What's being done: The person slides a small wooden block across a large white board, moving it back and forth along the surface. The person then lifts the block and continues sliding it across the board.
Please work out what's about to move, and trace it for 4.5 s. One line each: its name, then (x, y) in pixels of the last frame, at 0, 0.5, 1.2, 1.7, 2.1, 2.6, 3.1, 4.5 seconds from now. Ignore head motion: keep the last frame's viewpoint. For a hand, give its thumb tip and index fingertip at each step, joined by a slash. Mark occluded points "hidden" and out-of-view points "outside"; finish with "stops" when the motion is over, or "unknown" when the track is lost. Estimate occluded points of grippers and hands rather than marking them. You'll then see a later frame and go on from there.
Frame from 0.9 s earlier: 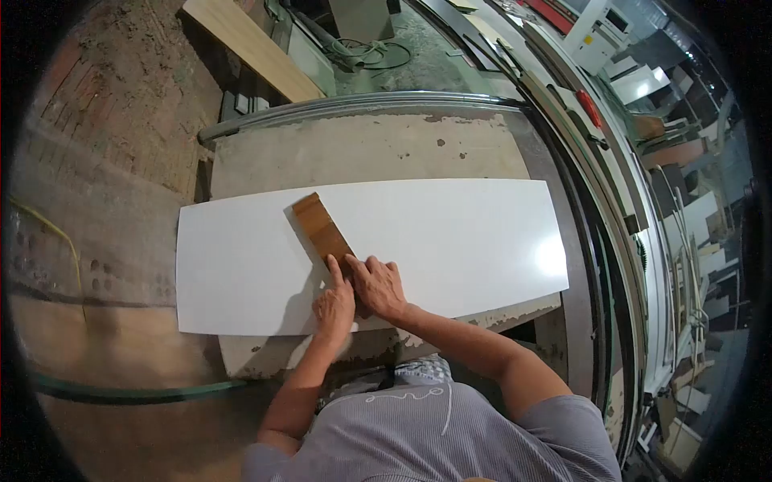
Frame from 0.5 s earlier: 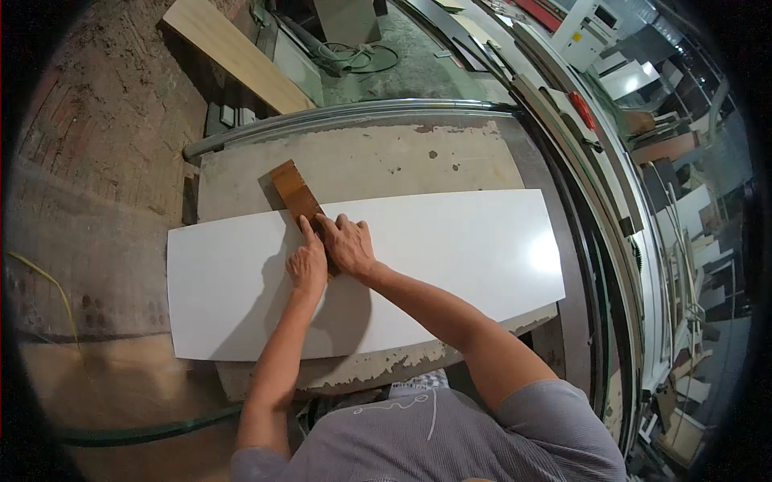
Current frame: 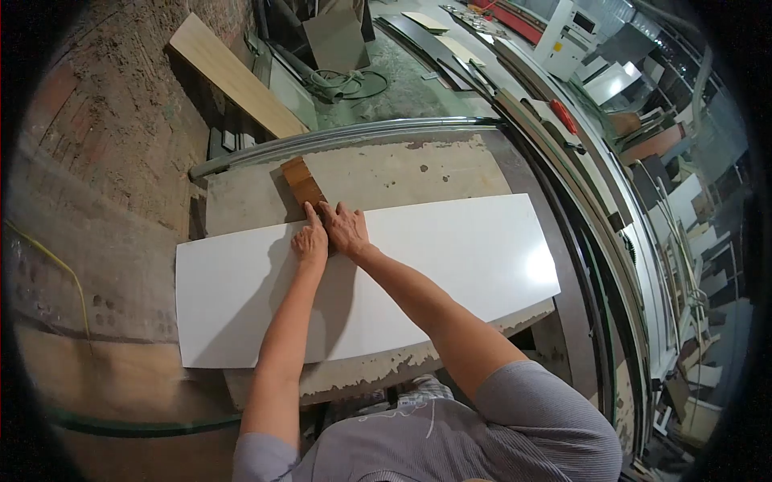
small brown wooden block: (311, 199) (341, 242) (344, 339) (297, 294) (285, 223) (299, 197) (336, 276) (245, 265)
left hand: (316, 224)/(304, 201) (348, 269)/(334, 245) (355, 367)/(337, 344) (314, 327)/(295, 303) (297, 255)/(282, 232) (302, 223)/(293, 203) (343, 310)/(329, 283) (259, 294)/(241, 272)
right hand: (325, 221)/(323, 203) (359, 266)/(356, 248) (370, 360)/(363, 343) (322, 316)/(315, 299) (305, 247)/(302, 230) (312, 220)/(311, 203) (357, 302)/(353, 282) (270, 283)/(261, 268)

